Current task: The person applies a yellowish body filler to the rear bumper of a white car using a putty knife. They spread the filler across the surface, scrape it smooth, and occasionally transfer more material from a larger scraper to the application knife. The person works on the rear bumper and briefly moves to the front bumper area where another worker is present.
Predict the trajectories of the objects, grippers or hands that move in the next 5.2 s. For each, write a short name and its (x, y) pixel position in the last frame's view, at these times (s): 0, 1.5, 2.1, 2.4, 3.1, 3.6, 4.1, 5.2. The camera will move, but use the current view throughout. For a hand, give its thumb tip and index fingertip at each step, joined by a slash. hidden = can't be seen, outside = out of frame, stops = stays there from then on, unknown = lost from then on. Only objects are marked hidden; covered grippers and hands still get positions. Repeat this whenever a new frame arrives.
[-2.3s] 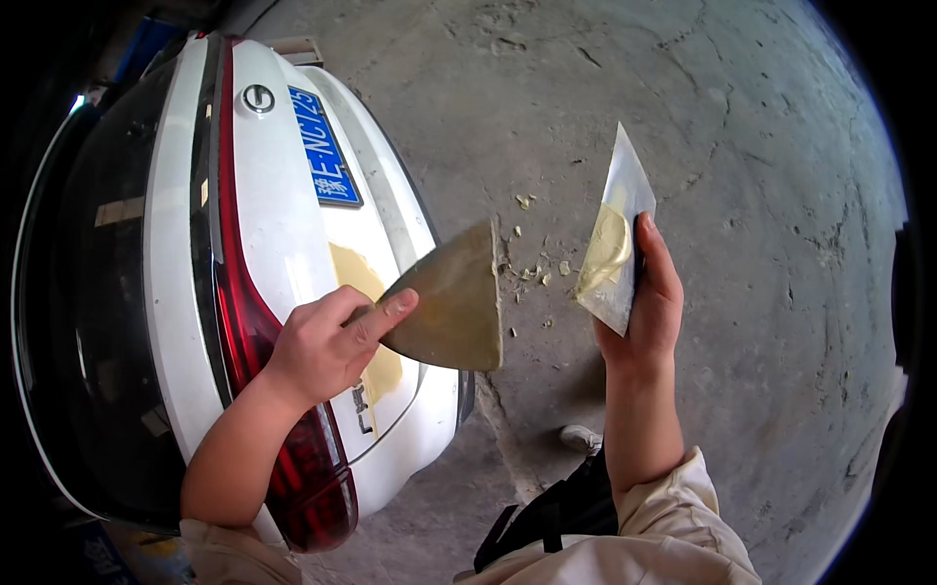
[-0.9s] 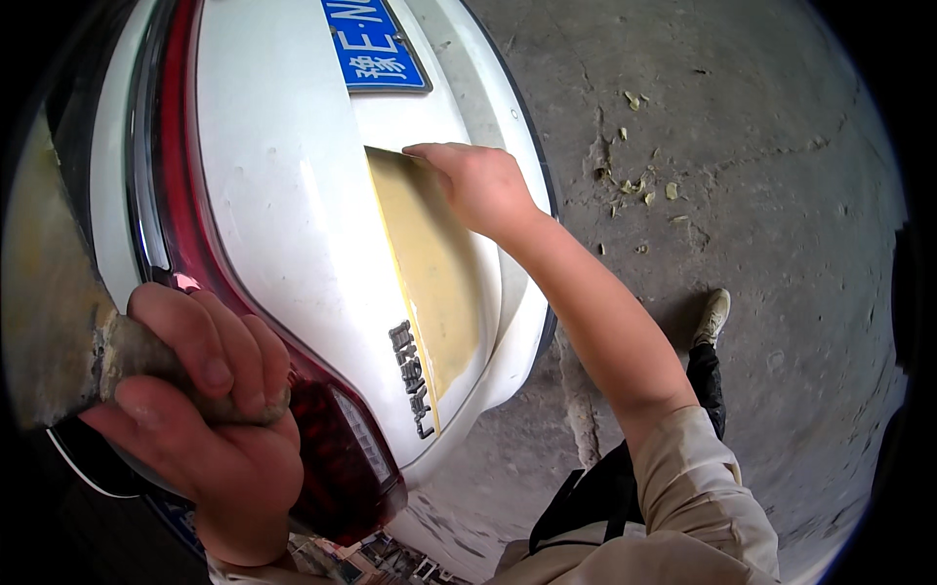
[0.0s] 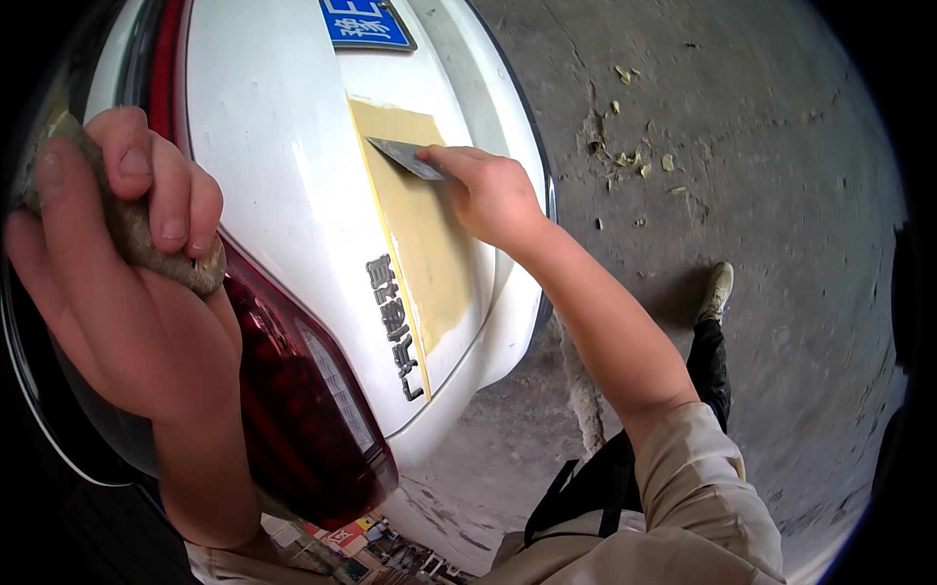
wooden-handled triangular putty knife: (66, 161) (174, 166) (588, 217) (578, 206) (541, 161) (132, 48) (108, 62) (192, 184)
flat rectangular metal spreader: (410, 158) (473, 342) hidden hidden (598, 314) (469, 97) (385, 116) (434, 196)
left hand: (65, 154)/(130, 171) (126, 116)/(209, 94) (440, 293)/(385, 348) (438, 279)/(385, 341) (320, 208)/(377, 273) (105, 147)/(183, 122) (89, 147)/(164, 127) (119, 103)/(198, 65)
right hand: (463, 183)/(428, 156) (515, 345)/(493, 330) unknown

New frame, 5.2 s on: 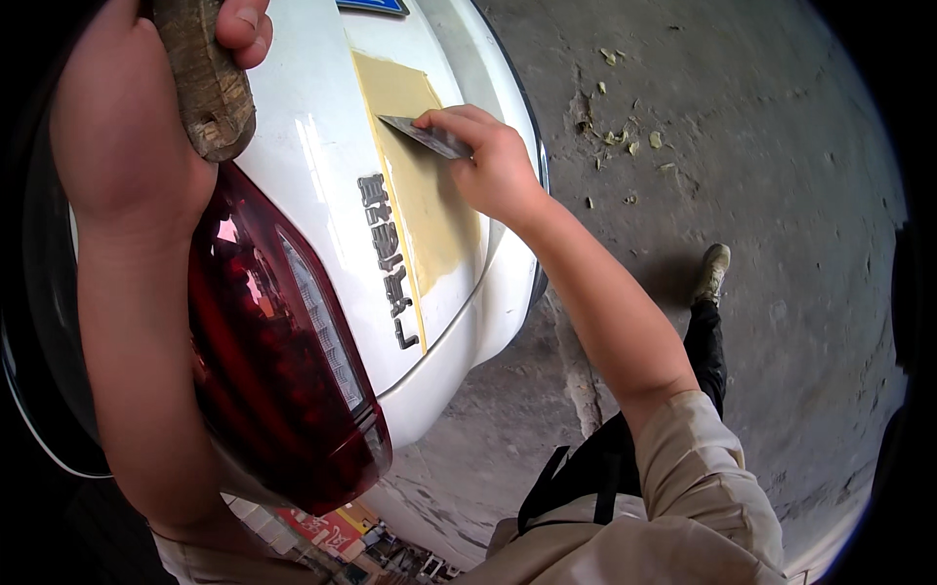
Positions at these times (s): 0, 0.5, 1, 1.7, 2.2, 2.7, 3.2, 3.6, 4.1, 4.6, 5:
wooden-handled triangular putty knife: (198, 51) (193, 59) (189, 66) outside outside outside outside hidden hidden hidden hidden
flat rectangular metal spreader: (427, 137) (445, 217) (445, 274) (788, 89) hidden hidden (749, 170) (525, 81) (489, 41) (480, 88) (511, 59)
right hand: (461, 157)/(425, 130) (478, 239)/(449, 205) (474, 290)/(452, 262) (765, 143)/(792, 84) unknown

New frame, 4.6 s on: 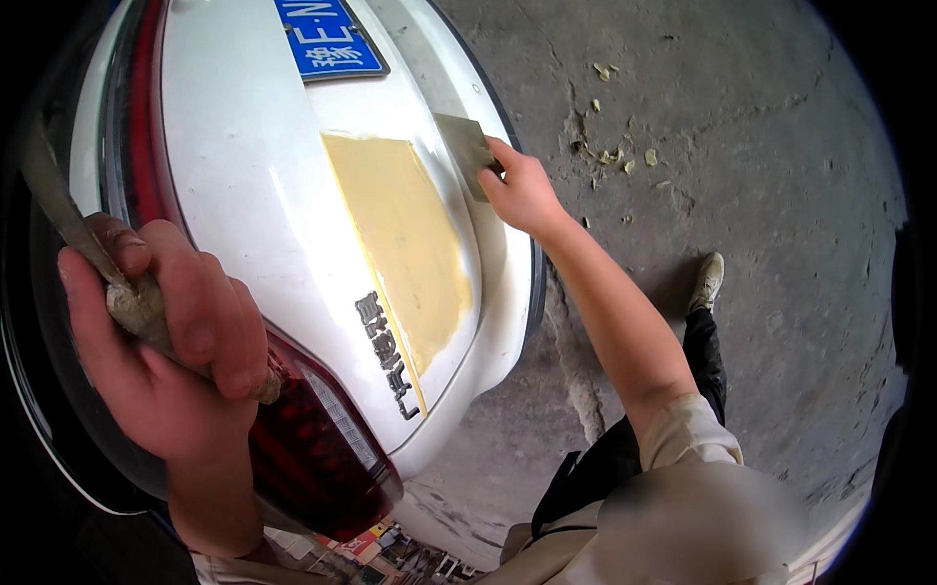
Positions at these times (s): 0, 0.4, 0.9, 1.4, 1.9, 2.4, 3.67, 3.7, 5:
wooden-handled triangular putty knife: (80, 234) (92, 197) (97, 198) (104, 214) (115, 218) (134, 226) (179, 252) (180, 252) (98, 139)
flat rectangular metal spreader: (466, 152) (495, 125) (455, 160) (429, 166) (429, 175) (440, 200) (473, 295) (474, 302) (516, 184)
left hand: (80, 250)/(143, 268) (98, 237)/(164, 249) (95, 243)/(171, 252) (95, 247)/(174, 257) (102, 246)/(185, 259) (104, 238)/(185, 210) (123, 211)/(197, 170) (123, 211)/(198, 168) (100, 242)/(174, 246)
right hand: (487, 173)/(483, 150) (502, 147)/(497, 129) (473, 171)/(468, 147) (456, 185)/(440, 154) (463, 194)/(433, 169) (477, 219)/(446, 199) (500, 313)/(480, 295) (501, 317)/(480, 299) (604, 224)/(546, 173)

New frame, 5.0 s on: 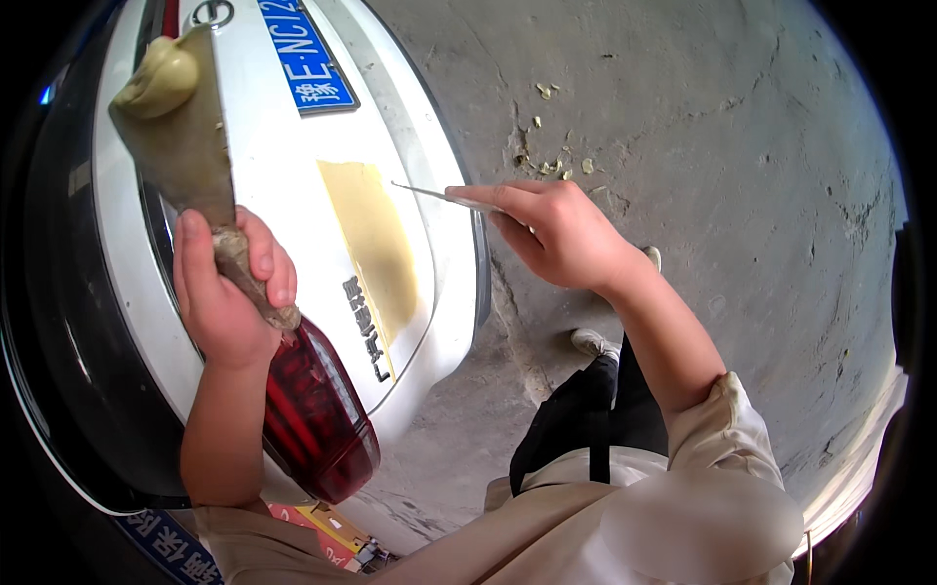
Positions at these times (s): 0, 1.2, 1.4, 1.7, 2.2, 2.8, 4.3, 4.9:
wooden-handled triangular putty knife: (187, 154) (169, 193) (175, 197) (192, 219) (235, 268) (285, 196) (437, 245) (331, 177)
flat rectangular metal spreader: (449, 197) (358, 199) (368, 213) (386, 242) (407, 306) (533, 255) (536, 271) (538, 243)
left hand: (185, 225)/(245, 231) (164, 213)/(212, 210) (167, 213)/(212, 209) (175, 214)/(213, 199) (220, 235)/(222, 236) (256, 226)/(321, 225) (337, 274)/(390, 259) (272, 231)/(329, 213)
right hand: (510, 219)/(468, 189) (387, 208)/(359, 191) (396, 225)/(367, 205) (412, 256)/(386, 232) (428, 319)/(408, 297) (530, 285)/(531, 259) (551, 299)/(543, 272) (552, 261)/(545, 243)

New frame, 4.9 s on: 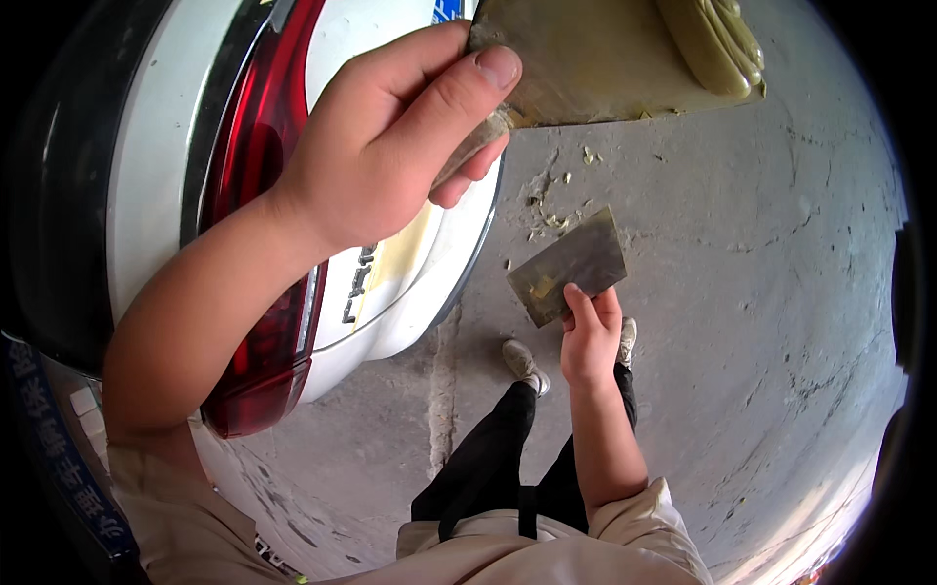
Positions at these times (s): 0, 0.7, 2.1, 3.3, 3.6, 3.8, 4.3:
wooden-handled triangular putty knife: (586, 66) (575, 280) (499, 331) (501, 299) (508, 301) (511, 302) (514, 297)
flat rectangular metal spreader: (568, 266) (585, 200) (489, 157) (481, 161) stops
left hand: (503, 50)/(518, 93) (570, 300)/(570, 305) (509, 337)/(499, 332) (504, 313)/(506, 300) (510, 317)/(512, 306) (517, 319)/(514, 307) (520, 316)/(521, 303)
right hand: (572, 288)/(575, 269) (591, 205)/(585, 191) (500, 161)/(491, 143) (492, 160)/(482, 151) stops

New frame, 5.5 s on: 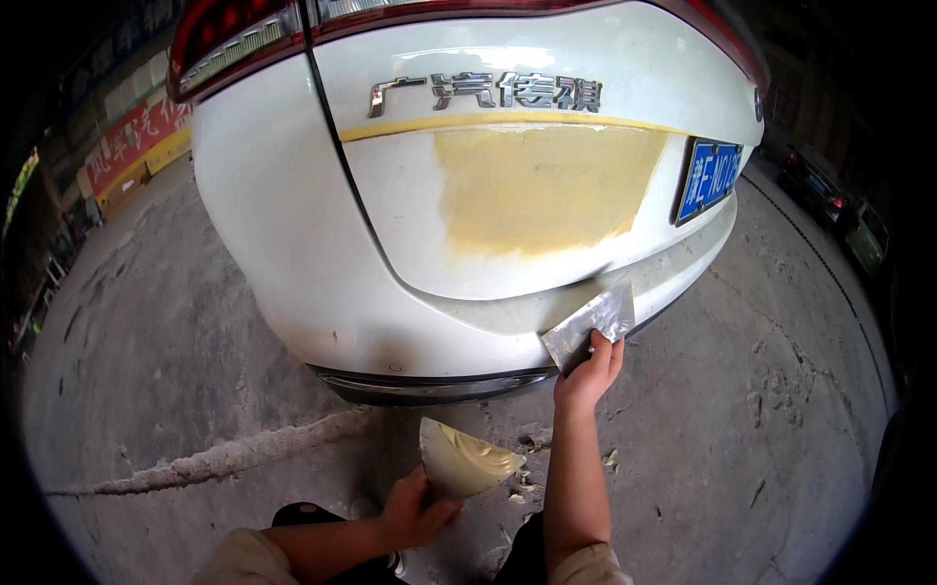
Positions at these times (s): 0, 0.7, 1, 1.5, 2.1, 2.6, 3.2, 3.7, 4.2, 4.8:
wooden-handled triangular putty knife: (460, 462) (403, 399) (407, 396) (331, 372) (356, 394) (350, 395) (357, 399) (348, 414) (379, 426) (421, 458)
flat rectangular metal spreader: (589, 326) (468, 430) (461, 409) (523, 356) (489, 200) (486, 202) (484, 185) (485, 272) (521, 344) (489, 491)
left hand: (451, 495)/(455, 479) (427, 454)/(419, 436) (428, 457)/(421, 439) (368, 425)/(360, 418) (384, 445)/(380, 443) (381, 447)/(376, 441) (385, 451)/(379, 444) (376, 465)/(370, 455) (371, 463)/(384, 473) (394, 472)/(405, 483)
right hand: (597, 333)/(604, 316) (496, 445)/(463, 421) (480, 433)/(452, 409) (538, 380)/(543, 345) (487, 233)/(470, 180) (491, 229)/(468, 180) (488, 219)/(465, 172) (483, 292)/(467, 257) (519, 381)/(517, 353) (523, 482)/(492, 458)

